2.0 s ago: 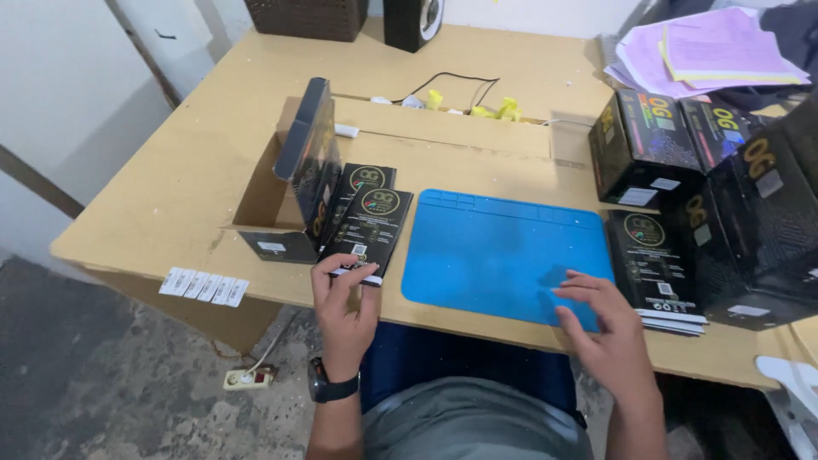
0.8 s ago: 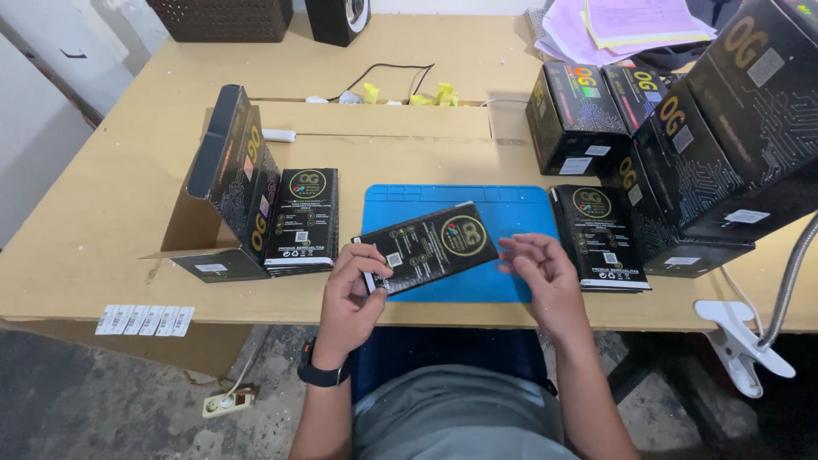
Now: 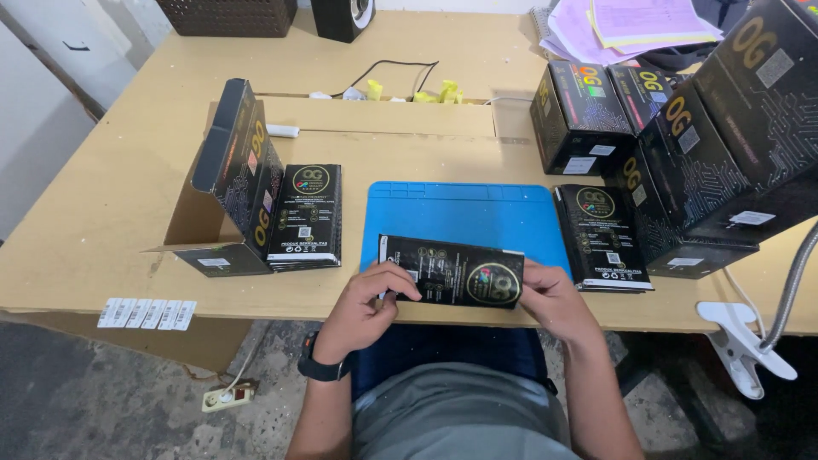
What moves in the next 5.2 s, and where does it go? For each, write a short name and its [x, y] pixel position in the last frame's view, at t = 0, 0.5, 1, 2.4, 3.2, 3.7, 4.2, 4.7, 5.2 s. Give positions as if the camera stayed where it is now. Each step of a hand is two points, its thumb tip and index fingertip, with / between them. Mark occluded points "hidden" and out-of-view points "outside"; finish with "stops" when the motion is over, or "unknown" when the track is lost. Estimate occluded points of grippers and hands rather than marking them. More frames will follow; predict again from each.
black OG screen sleeve: [451, 272] [424, 256] [387, 206] [373, 225] stops
phone screen with orange flex cable: hidden [519, 261] [562, 217] [481, 278] [430, 231] [429, 231] [418, 224] [392, 219] [455, 237]
left hand: [394, 292]/[420, 298] [368, 281]/[389, 281] [372, 278]/[382, 261] [445, 332]/[473, 265] [444, 287]/[428, 222] [428, 279]/[425, 222] [425, 273]/[416, 218] [416, 264]/[382, 213] [447, 306]/[451, 237]
right hand: [498, 284]/[490, 282] [550, 261]/[539, 265] [599, 266]/[606, 242] [544, 265]/[540, 256] [468, 323]/[445, 298] [466, 319]/[445, 298] [468, 325]/[444, 310] [481, 326]/[462, 330] [468, 312]/[458, 282]

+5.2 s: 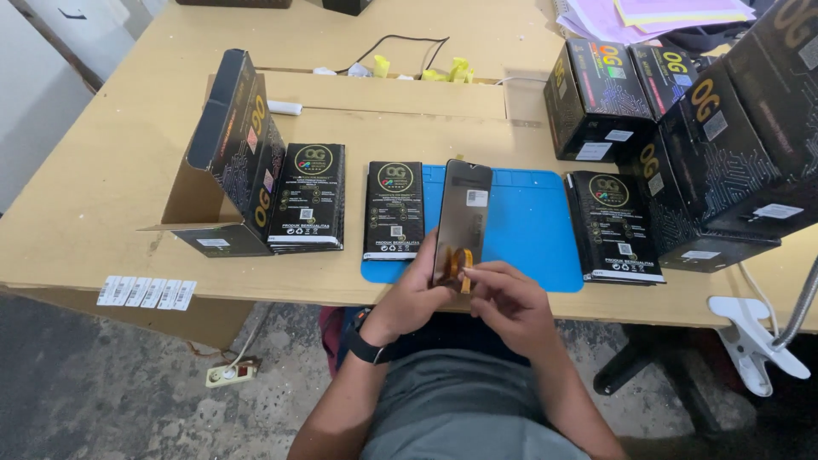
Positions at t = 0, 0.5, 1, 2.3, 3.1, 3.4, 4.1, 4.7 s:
phone screen with orange flex cable: [463, 224] [469, 227] [456, 222] [452, 220] [454, 221] [454, 228] [494, 275] [502, 296]
left hand: [452, 295]/[458, 224] [451, 296]/[466, 226] [447, 271]/[454, 216] [447, 262]/[447, 215] [455, 266]/[437, 208] [452, 272]/[439, 211] [462, 305]/[485, 238] [461, 323]/[494, 256]
right hand: [474, 302]/[465, 271] [473, 296]/[469, 270] [463, 289]/[491, 232] [474, 283]/[487, 226] [455, 290]/[493, 236] [468, 298]/[473, 281] [504, 301]/[511, 293] [575, 279]/[552, 247]

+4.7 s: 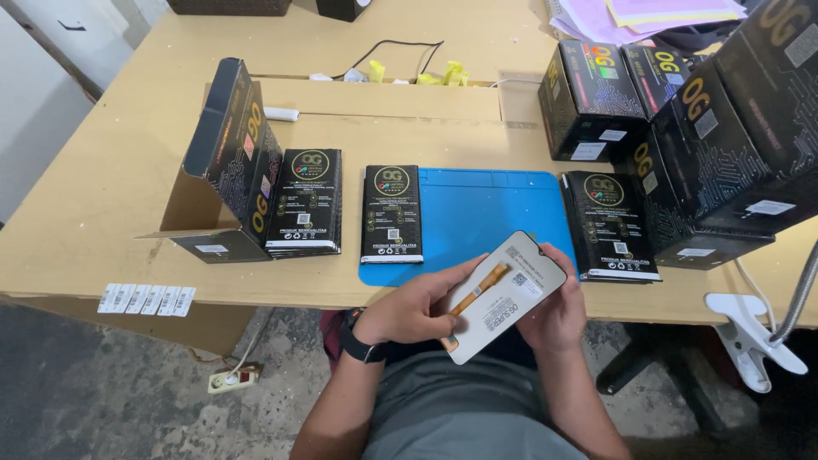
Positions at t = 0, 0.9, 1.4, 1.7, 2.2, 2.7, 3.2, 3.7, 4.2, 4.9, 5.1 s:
phone screen with orange flex cable: [500, 296] [491, 260] [518, 251] [526, 256] [511, 264] [491, 301] [487, 307] [523, 261] [523, 262] [474, 238] [477, 242]
left hand: [459, 324]/[491, 256] [469, 303]/[476, 234] [521, 330]/[512, 254] [526, 327]/[538, 284] [524, 342]/[529, 332] [479, 292]/[477, 278] [456, 274]/[455, 257] [464, 300]/[493, 296] [477, 290]/[491, 293] [424, 270]/[431, 257] [428, 278]/[436, 264]
right hand: [573, 278]/[550, 247] [510, 263]/[549, 215] [528, 257]/[539, 221] [532, 251]/[527, 215] [515, 267]/[511, 215] [483, 304]/[476, 227] [479, 317]/[477, 232] [507, 256]/[515, 240] [538, 250]/[536, 211] [546, 244]/[548, 235] [550, 243]/[552, 233]

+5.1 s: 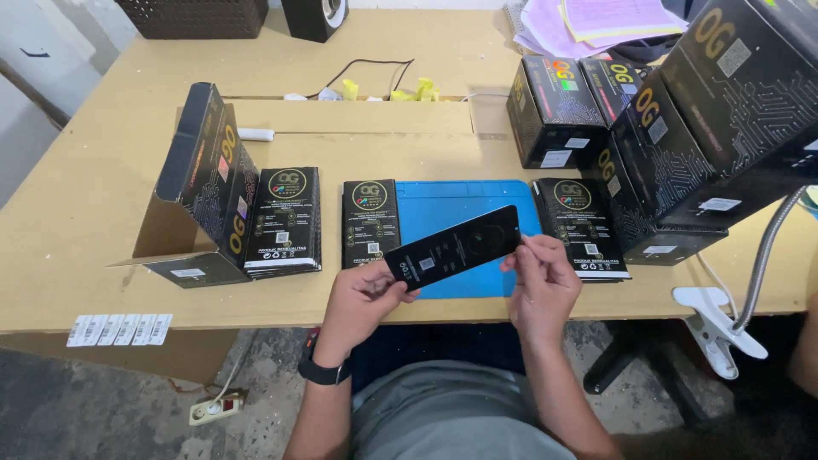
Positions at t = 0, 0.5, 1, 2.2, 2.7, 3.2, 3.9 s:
phone screen with orange flex cable: [452, 249] [450, 242] [439, 232] [424, 216] [423, 219] [428, 221] [429, 225]
clear printed protective film: [452, 249] [450, 243] [438, 241] [427, 275] [429, 276] [432, 277] [431, 269]
left hand: [407, 287]/[414, 273] [404, 286]/[413, 273] [399, 277]/[407, 263] [369, 263]/[353, 228] stops
right hand: [522, 247]/[523, 237] [504, 251]/[510, 241] [491, 266]/[492, 259] [499, 278]/[498, 277] [501, 276]/[497, 275] [503, 278]/[500, 276] [510, 268]/[505, 266]

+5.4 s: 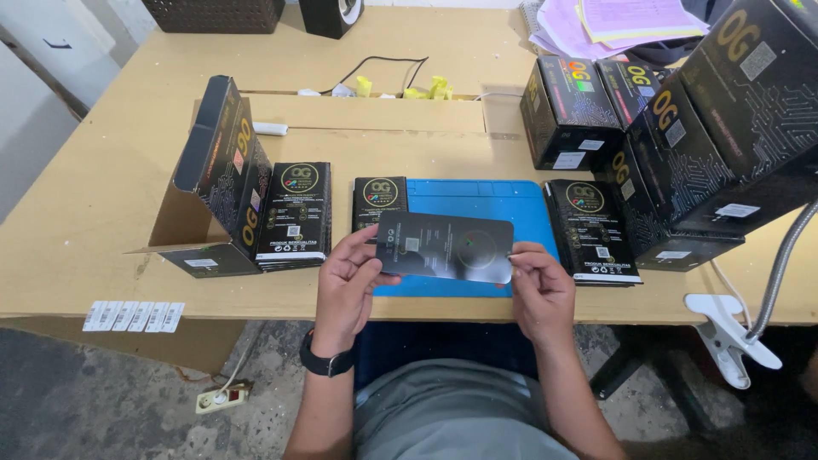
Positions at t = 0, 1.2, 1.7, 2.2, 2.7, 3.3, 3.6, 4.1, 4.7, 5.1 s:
phone screen with orange flex cable: [445, 247] [446, 273] [448, 279] [452, 287] [453, 285] [458, 297] [458, 310] [462, 306] [442, 246] [438, 229]
clear printed protective film: [445, 249] [446, 272] [448, 274] [453, 269] [453, 266] [459, 279] [462, 289] [466, 291] [442, 246] [438, 229]
left hand: [379, 263]/[373, 229] [387, 273]/[395, 242] [379, 264]/[391, 257] [387, 263]/[399, 255] [388, 266]/[398, 254] [395, 277]/[407, 271] [406, 287]/[417, 284] [402, 279]/[413, 275] [384, 260]/[393, 245] [402, 267]/[400, 244]
right hand: [508, 270]/[511, 260] [517, 277]/[519, 280] [521, 268]/[518, 276] [529, 264]/[529, 270] [527, 259]/[528, 265] [531, 260]/[530, 265] [536, 264]/[534, 268] [548, 285]/[542, 292] [530, 267]/[531, 273] [460, 308]/[447, 269]

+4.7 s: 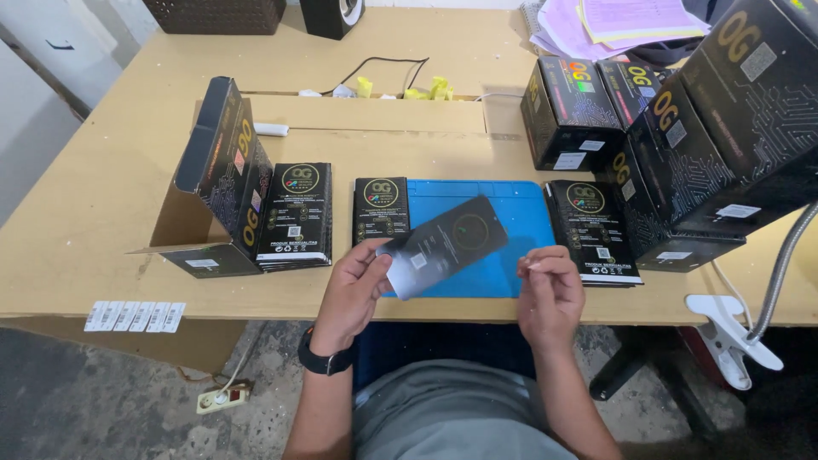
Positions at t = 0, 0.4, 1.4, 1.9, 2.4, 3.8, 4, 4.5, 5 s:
phone screen with orange flex cable: [442, 247] [438, 230] [452, 244] [447, 241] [461, 236] [449, 290] stops
clear printed protective film: [442, 247] [438, 230] [452, 244] [447, 241] [461, 236] [449, 290] stops
left hand: [384, 260]/[393, 246] [403, 268]/[401, 245] [412, 283]/[415, 257] [412, 281]/[411, 253] [423, 286]/[419, 258] [410, 263]/[423, 244] [406, 264]/[420, 254] [404, 261]/[414, 255] [408, 263]/[418, 246]
right hand: [531, 268]/[531, 274] [461, 309]/[448, 270] [495, 272]/[509, 221] [472, 286]/[473, 303] [468, 286]/[469, 296] [473, 298]/[460, 303] [471, 299]/[460, 307] [470, 300]/[477, 318] [470, 298]/[475, 317]

